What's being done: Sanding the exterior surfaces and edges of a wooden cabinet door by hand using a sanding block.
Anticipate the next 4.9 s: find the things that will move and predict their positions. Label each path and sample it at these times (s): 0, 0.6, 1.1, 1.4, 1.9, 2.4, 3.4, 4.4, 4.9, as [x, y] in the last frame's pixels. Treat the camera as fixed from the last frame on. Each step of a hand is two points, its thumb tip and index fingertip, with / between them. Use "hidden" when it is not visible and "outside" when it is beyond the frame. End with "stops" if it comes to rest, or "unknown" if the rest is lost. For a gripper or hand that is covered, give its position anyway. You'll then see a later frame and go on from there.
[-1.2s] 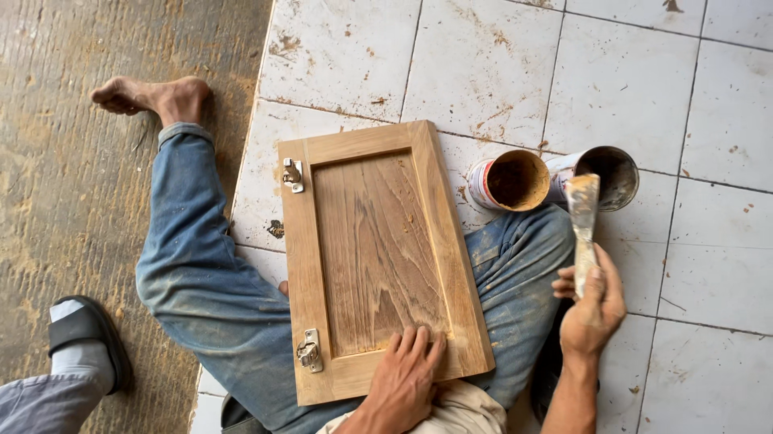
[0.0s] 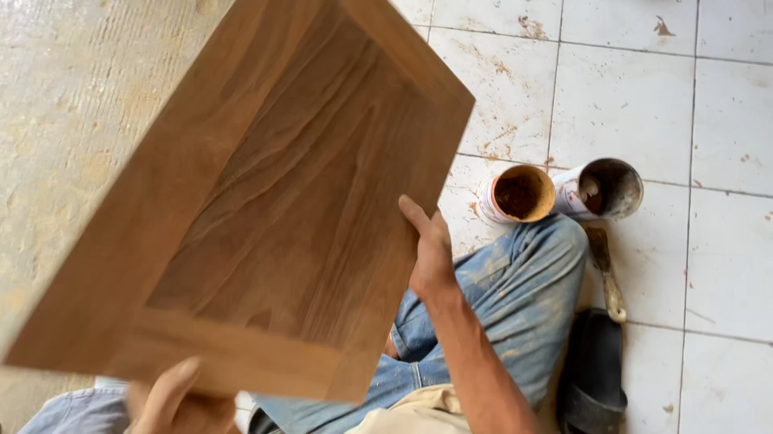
wooden cabinet door: [272, 193] [332, 236] [343, 244] [335, 244] [376, 267] [366, 280] [311, 258] [315, 265] [316, 272]
small sanding block: hidden hidden hidden hidden hidden hidden hidden [433, 217] [461, 236]
left hand: [209, 347]/[219, 367] [260, 332]/[257, 349] [272, 342]/[273, 365] [276, 344]/[275, 358] [347, 415]/[336, 422] [409, 405]/[403, 408] [284, 381]/[307, 340] [255, 340]/[269, 323] [425, 316]/[424, 282]
right hand: [423, 208]/[410, 191] [424, 222]/[425, 218] [443, 225]/[436, 214] [446, 233]/[439, 232] [419, 214]/[389, 198] [400, 226]/[385, 206] [442, 265]/[445, 233] [426, 229]/[427, 206] [446, 251]/[459, 247]

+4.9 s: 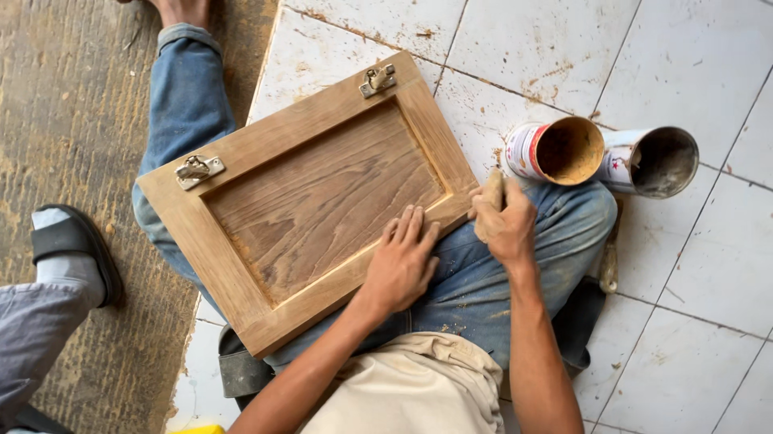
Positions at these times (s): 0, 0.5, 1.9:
small sanding block: [492, 193] [462, 177] [469, 167]
left hand: [432, 271]/[438, 235] [404, 257]/[413, 236] [431, 266]/[451, 218]
right hand: [471, 206]/[485, 204] [453, 182]/[465, 168] [466, 179]/[460, 164]

